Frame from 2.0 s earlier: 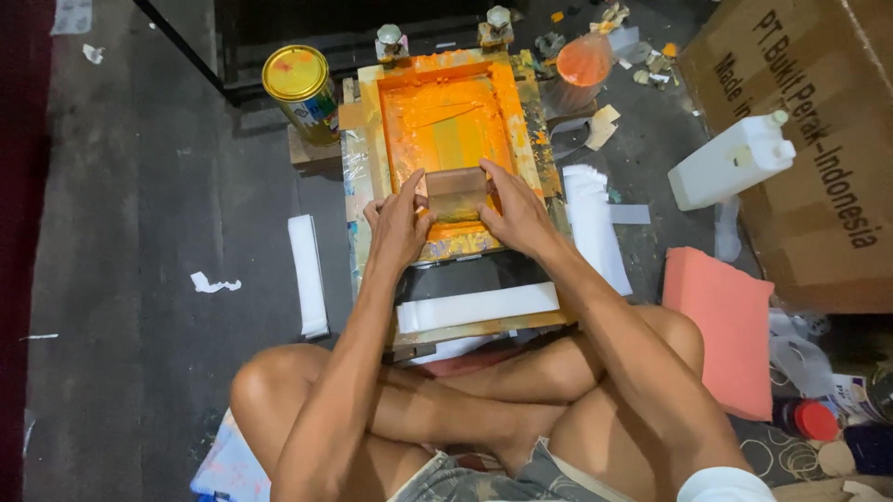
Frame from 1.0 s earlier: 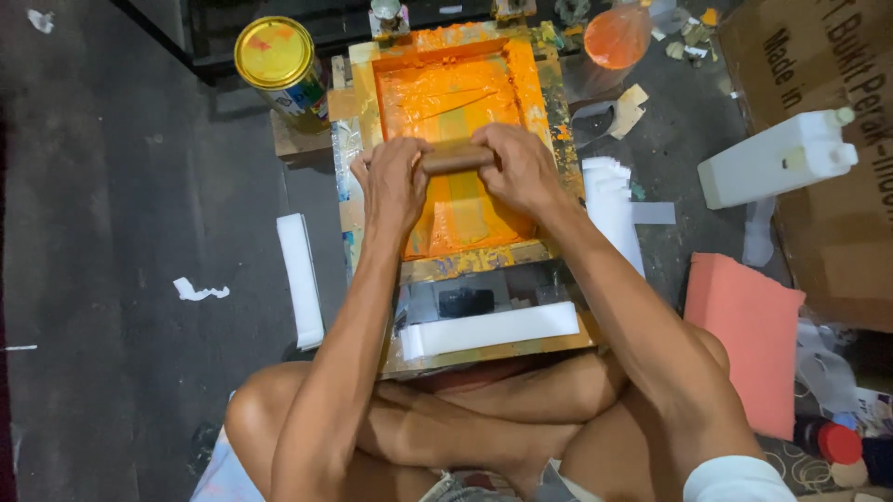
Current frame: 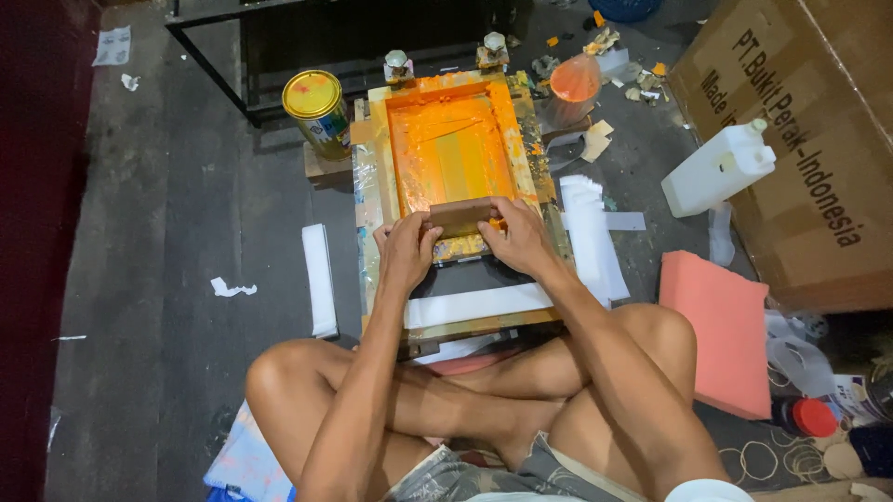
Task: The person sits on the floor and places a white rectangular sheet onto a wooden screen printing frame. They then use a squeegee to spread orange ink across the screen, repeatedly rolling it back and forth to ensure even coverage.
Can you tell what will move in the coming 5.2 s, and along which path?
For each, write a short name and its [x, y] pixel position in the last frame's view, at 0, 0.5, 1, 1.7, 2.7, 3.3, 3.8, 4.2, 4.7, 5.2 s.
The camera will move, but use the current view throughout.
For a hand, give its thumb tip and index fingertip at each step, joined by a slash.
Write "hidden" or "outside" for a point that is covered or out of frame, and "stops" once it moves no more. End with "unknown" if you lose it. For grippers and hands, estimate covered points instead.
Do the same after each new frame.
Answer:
wooden squeegee: [462, 216] [456, 201] [447, 139] [452, 194] [457, 216] [446, 157] [445, 146] [452, 185] [462, 219] [462, 220]
left hand: [439, 232]/[433, 222] [436, 219]/[424, 180] [433, 161]/[404, 119] [424, 205]/[427, 188] [442, 237]/[427, 218] [429, 181]/[417, 152] [418, 156]/[419, 143] [424, 198]/[424, 183] [440, 234]/[435, 222] [439, 233]/[435, 225]
right hand: [480, 226]/[487, 210] [478, 216]/[480, 170] [465, 147]/[472, 106] [477, 196]/[465, 184] [477, 229]/[481, 190] [467, 170]/[475, 125] [463, 148]/[462, 141] [477, 184]/[470, 176] [484, 226]/[487, 204] [482, 226]/[488, 210]

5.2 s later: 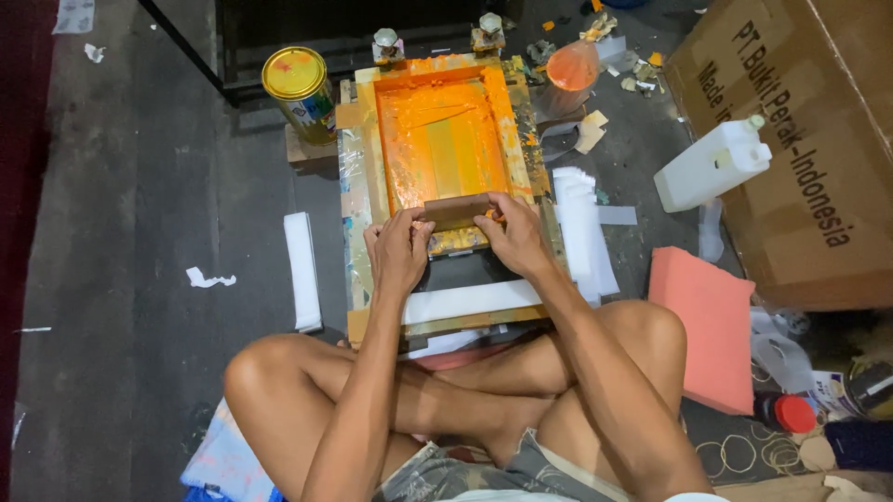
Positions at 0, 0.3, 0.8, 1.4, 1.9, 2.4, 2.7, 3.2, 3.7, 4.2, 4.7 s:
wooden squeegee: [456, 212] [450, 200] [439, 135] [443, 161] [454, 216] [455, 214] [456, 212] [441, 146] [436, 140] [453, 204] [455, 209]
left hand: [432, 225]/[427, 216] [427, 220]/[416, 190] [415, 152]/[399, 119] [411, 172]/[416, 154] [427, 230]/[426, 208] [432, 228]/[427, 221] [431, 227]/[426, 216] [418, 168]/[403, 132] [406, 148]/[413, 135] [421, 217]/[424, 199] [431, 225]/[424, 209]
right hand: [476, 219]/[483, 202] [474, 211]/[481, 170] [460, 145]/[466, 107] [468, 161]/[465, 155] [482, 222]/[479, 208] [475, 222]/[484, 207] [478, 222]/[483, 197] [461, 163]/[470, 133] [451, 134]/[461, 129] [471, 206]/[475, 191] [476, 218]/[484, 206]

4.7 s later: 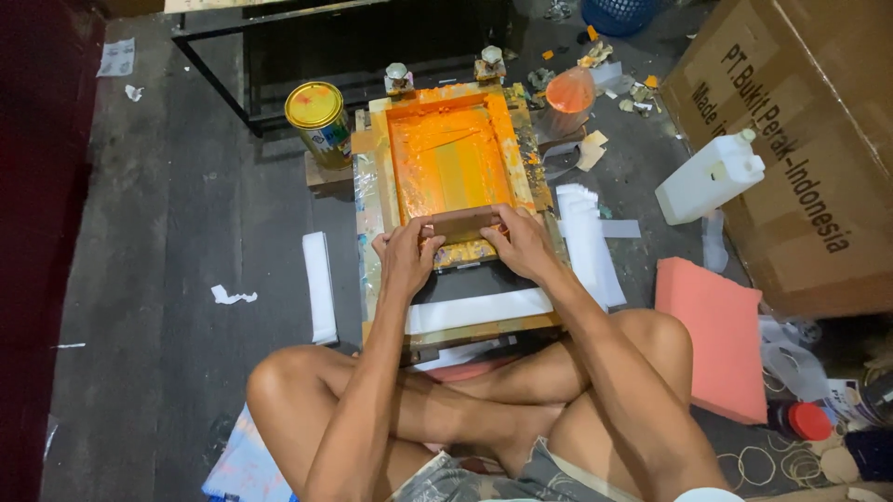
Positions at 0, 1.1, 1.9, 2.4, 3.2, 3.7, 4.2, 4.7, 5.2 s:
wooden squeegee: [462, 223] [445, 155] [453, 207] [457, 224] [456, 208] [444, 156] [448, 178] [457, 224] [458, 225]
left hand: [439, 238]/[433, 224] [423, 172]/[419, 156] [421, 216]/[427, 203] [437, 240]/[429, 226] [436, 225]/[425, 200] [423, 172]/[416, 151] [417, 191]/[422, 174] [435, 240]/[428, 221] [438, 239]/[429, 226]
right hand: [482, 230]/[489, 220] [467, 163]/[471, 143] [478, 210]/[472, 191] [481, 228]/[485, 209] [480, 219]/[483, 184] [466, 162]/[466, 131] [470, 179]/[469, 167] [480, 231]/[481, 212] [480, 232]/[485, 213]

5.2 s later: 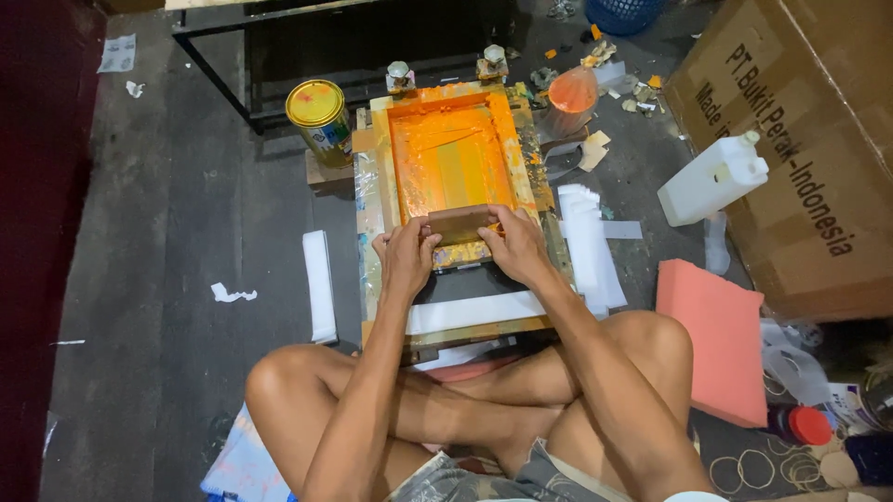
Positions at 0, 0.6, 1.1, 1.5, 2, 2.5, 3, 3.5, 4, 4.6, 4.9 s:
wooden squeegee: [459, 224] [454, 194] [446, 150] [451, 180] [463, 232] [464, 232] [458, 212] [447, 150] [448, 161] [458, 223] [458, 224]
left hand: [439, 238]/[430, 226] [438, 214]/[430, 197] [415, 160]/[422, 146] [421, 191]/[424, 179] [432, 246]/[435, 235] [438, 247]/[433, 237] [437, 226]/[430, 213] [421, 162]/[422, 151] [414, 172]/[425, 158] [433, 238]/[431, 228] [436, 239]/[432, 227]
right hand: [482, 232]/[487, 213] [473, 209]/[480, 169] [467, 154]/[461, 137] [470, 174]/[464, 176] [482, 232]/[479, 230] [484, 239]/[487, 234] [475, 221]/[479, 191] [464, 156]/[469, 137] [473, 161]/[469, 153] [486, 228]/[480, 216] [484, 229]/[481, 212]

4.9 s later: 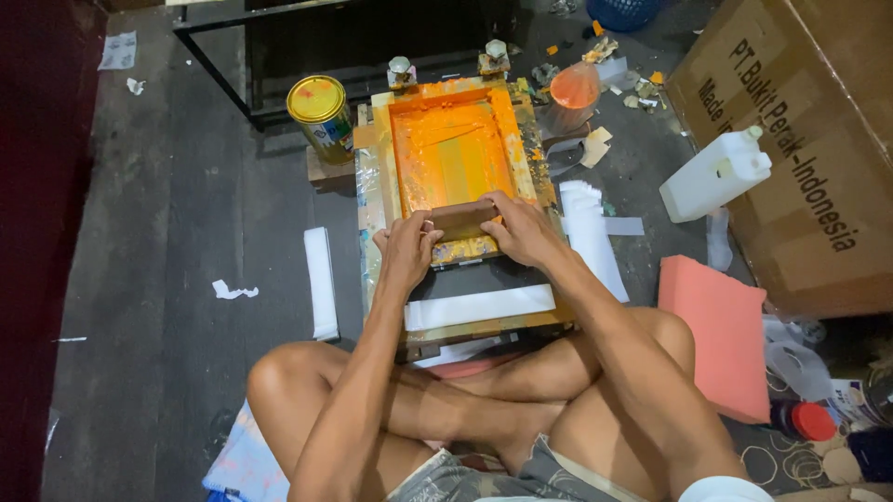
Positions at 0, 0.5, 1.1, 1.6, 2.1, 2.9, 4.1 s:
wooden squeegee: [460, 219] [458, 215] [447, 156] [447, 155] [456, 212] [458, 220] [447, 149]
left hand: [438, 234]/[433, 222] [443, 234]/[429, 207] [433, 170]/[417, 141] [413, 165]/[419, 151] [426, 224]/[427, 205] [440, 234]/[431, 222] [417, 159]/[427, 141]
right hand: [486, 224]/[483, 207] [481, 224]/[482, 192] [466, 164]/[468, 131] [472, 155]/[461, 143] [479, 208]/[472, 205] [481, 227]/[484, 212] [473, 152]/[472, 141]

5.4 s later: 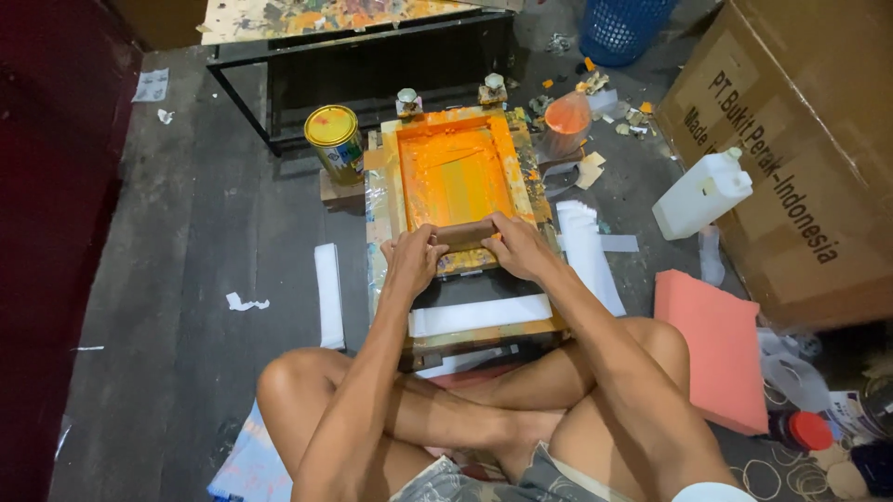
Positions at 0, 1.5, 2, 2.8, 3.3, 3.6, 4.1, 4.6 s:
wooden squeegee: [465, 236] [450, 166] [453, 197] [457, 232] [458, 229] [455, 212] [449, 169] [448, 168]
left hand: [441, 250]/[438, 242] [423, 178]/[427, 164] [426, 207]/[428, 195] [437, 245]/[430, 234] [441, 248]/[431, 229] [440, 232]/[431, 211] [429, 183]/[424, 170] [420, 179]/[424, 169]
right hand: [486, 239]/[489, 237] [470, 161]/[464, 154] [473, 196]/[469, 189] [479, 239]/[481, 215] [478, 240]/[482, 213] [475, 224]/[481, 194] [467, 175]/[473, 156] [464, 160]/[468, 160]

